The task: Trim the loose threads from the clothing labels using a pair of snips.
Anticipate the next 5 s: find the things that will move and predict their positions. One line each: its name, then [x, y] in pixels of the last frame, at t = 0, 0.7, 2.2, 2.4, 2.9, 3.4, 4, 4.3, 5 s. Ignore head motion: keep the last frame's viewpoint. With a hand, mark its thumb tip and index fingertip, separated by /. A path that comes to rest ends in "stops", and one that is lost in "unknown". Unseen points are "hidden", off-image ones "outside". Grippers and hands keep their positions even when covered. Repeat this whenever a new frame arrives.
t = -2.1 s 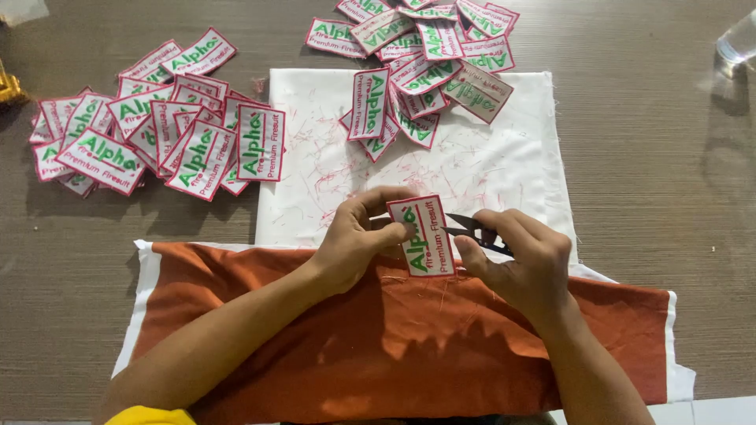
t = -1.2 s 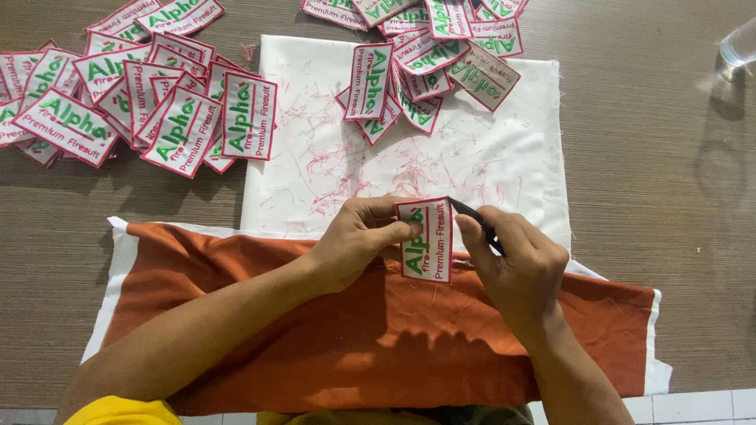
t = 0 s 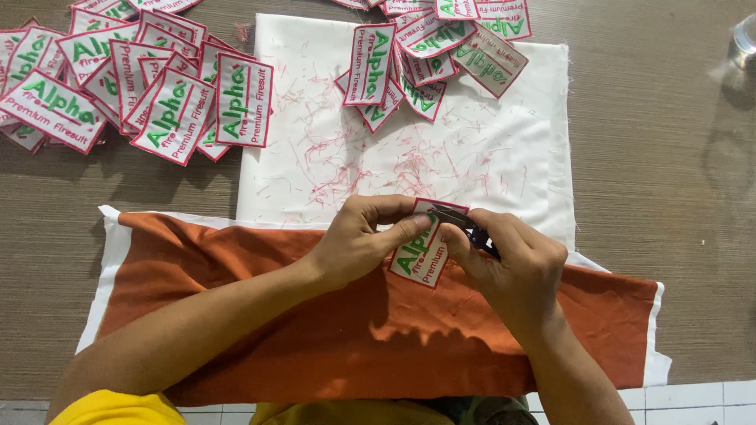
red-bordered Alpha clothing label: [426, 242] [431, 241] [417, 234] [418, 237] [422, 240] [411, 235] [417, 240] stops
black thread snips: [465, 226] [569, 210] [493, 225] [493, 226] [494, 225] [492, 237] [488, 242] [500, 234] [492, 240]
left hand: [429, 219]/[437, 213] [427, 217]/[436, 209] [420, 217]/[432, 209] [423, 219]/[432, 213] [425, 225]/[435, 215] [422, 237]/[428, 226] [423, 245]/[434, 238] [423, 243]/[434, 240] [427, 260]/[426, 259]
right hand: [445, 223]/[469, 218] [554, 182]/[528, 214] [483, 214]/[481, 238] [486, 213]/[478, 238] [483, 211]/[479, 236] [473, 227]/[480, 241] [466, 232]/[484, 239] [477, 222]/[489, 234] [467, 239]/[477, 232]

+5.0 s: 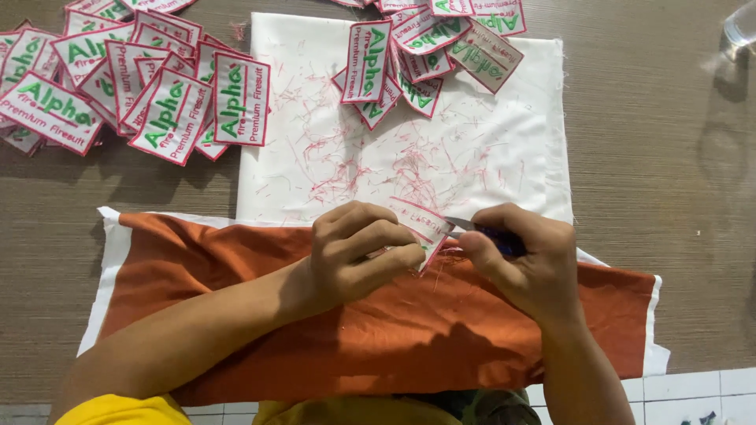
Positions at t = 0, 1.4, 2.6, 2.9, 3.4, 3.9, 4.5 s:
red-bordered Alpha clothing label: [416, 233] [411, 237] [428, 235] [420, 229] [415, 245] [416, 248] [416, 232]
black thread snips: [488, 235] [462, 250] [534, 204] [473, 226] [467, 225] [508, 210] [480, 231]
left hand: [424, 256]/[423, 255] [412, 236]/[396, 255] [427, 221]/[431, 203] [417, 204]/[424, 190] [415, 214]/[422, 213] [418, 217]/[425, 216] [417, 204]/[422, 202]
right hand: [463, 235]/[473, 228] [442, 249]/[467, 244] [515, 188]/[493, 192] [448, 231]/[467, 213] [448, 224]/[463, 215] [492, 197]/[492, 205] [456, 229]/[474, 223]

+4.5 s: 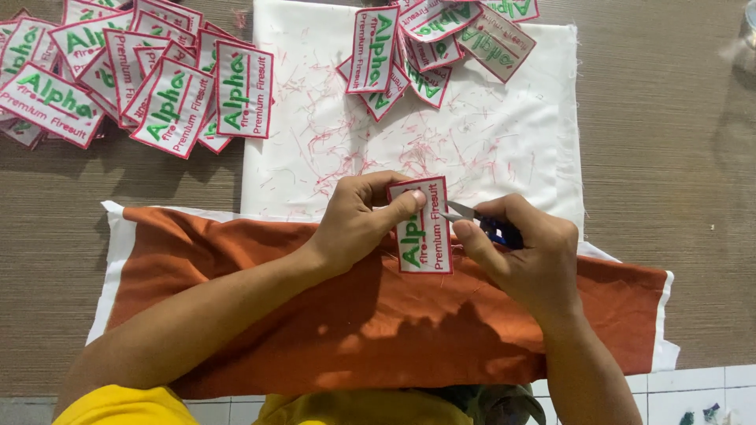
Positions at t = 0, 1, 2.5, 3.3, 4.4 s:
red-bordered Alpha clothing label: [421, 226] [425, 236] [427, 192] stops
black thread snips: [487, 224] [495, 213] [488, 201] [490, 210] [491, 203]
left hand: [422, 196]/[426, 195] [423, 205]/[430, 199] [430, 207]/[431, 177] [437, 207]/[436, 168] [429, 212]/[430, 181]
right hand: [462, 223]/[480, 216] [466, 213]/[490, 203] [469, 199]/[493, 184] [463, 207]/[481, 194] [470, 197]/[496, 188]

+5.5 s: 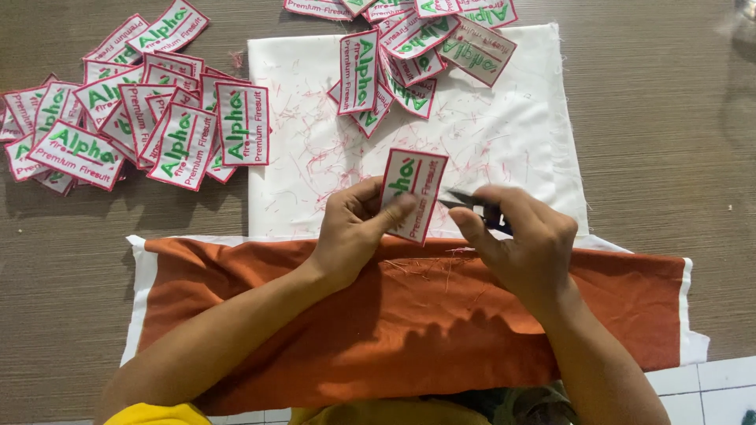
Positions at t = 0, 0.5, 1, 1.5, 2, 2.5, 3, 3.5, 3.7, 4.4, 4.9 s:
red-bordered Alpha clothing label: [411, 196] [412, 179] [425, 160] [427, 160] [430, 163] [446, 174] [442, 181] [433, 175] [435, 175] [430, 183] [432, 189]
black thread snips: [478, 210] [459, 214] [457, 219] [456, 217] [467, 223] [486, 217] [486, 215] [466, 204] [467, 205] [463, 210] [464, 217]
left hand: [417, 201]/[418, 183] [404, 187]/[413, 167] [410, 194]/[409, 177] [414, 198]/[413, 187] [417, 199]/[415, 187] [402, 188]/[418, 199] [422, 210]/[426, 196] [423, 209]/[424, 185] [421, 208]/[424, 184] [420, 207]/[426, 195] [421, 214]/[429, 203]
right hand: [457, 207]/[476, 199] [440, 216]/[461, 202] [439, 220]/[464, 209] [438, 219]/[467, 210] [446, 220]/[470, 219] [457, 205]/[451, 216] [464, 203]/[461, 203] [446, 208]/[478, 195] [447, 210]/[480, 195] [440, 213]/[473, 199] [441, 217]/[465, 209]

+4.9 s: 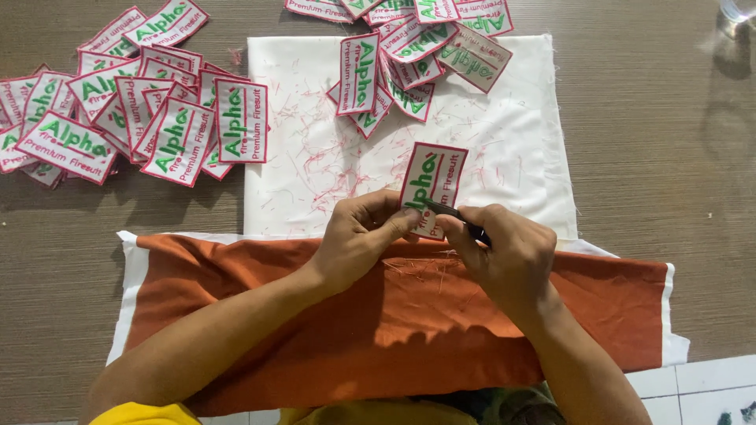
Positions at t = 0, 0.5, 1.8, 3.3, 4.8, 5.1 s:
red-bordered Alpha clothing label: [431, 191] [435, 191] [429, 175] [468, 163] [414, 163] [417, 165]
black thread snips: [462, 220] [464, 222] [486, 215] [507, 214] [466, 221] [444, 226]
left hand: [420, 216]/[427, 205] [420, 211]/[427, 205] [412, 206]/[424, 190] [374, 169]/[393, 164] [391, 180]/[397, 173] [394, 183]/[399, 177]
right hand: [439, 219]/[463, 212] [441, 222]/[465, 214] [466, 217]/[484, 205] [479, 193]/[466, 202] [441, 225]/[465, 204] [428, 225]/[451, 216]

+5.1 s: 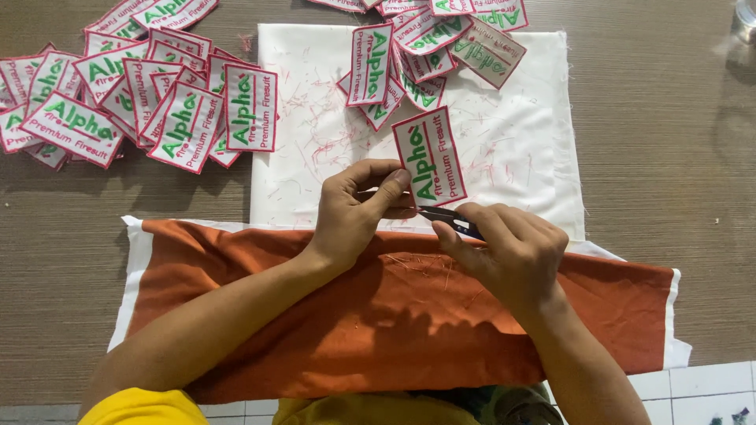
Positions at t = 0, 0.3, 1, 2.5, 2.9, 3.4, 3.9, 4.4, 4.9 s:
red-bordered Alpha clothing label: [430, 158] [431, 161] [439, 170] [438, 215] [441, 215] [443, 225] [442, 227] [441, 230] [411, 217]
black thread snips: [455, 221] [448, 222] [500, 205] [467, 206] [468, 206] [484, 212] [467, 217] [488, 211] [493, 209]
left hand: [406, 175]/[410, 169] [408, 174]/[410, 169] [413, 180]/[419, 175] [420, 203]/[421, 180] [422, 198]/[427, 182] [427, 196]/[434, 189] [430, 202]/[436, 193] [427, 204]/[435, 195] [419, 213]/[417, 192]
right hand: [439, 219]/[462, 210] [433, 222]/[457, 215] [454, 220]/[485, 200] [447, 209]/[475, 197] [446, 207]/[474, 200] [461, 204]/[478, 205] [447, 214]/[474, 216] [469, 208]/[483, 205] [475, 206]/[473, 193]

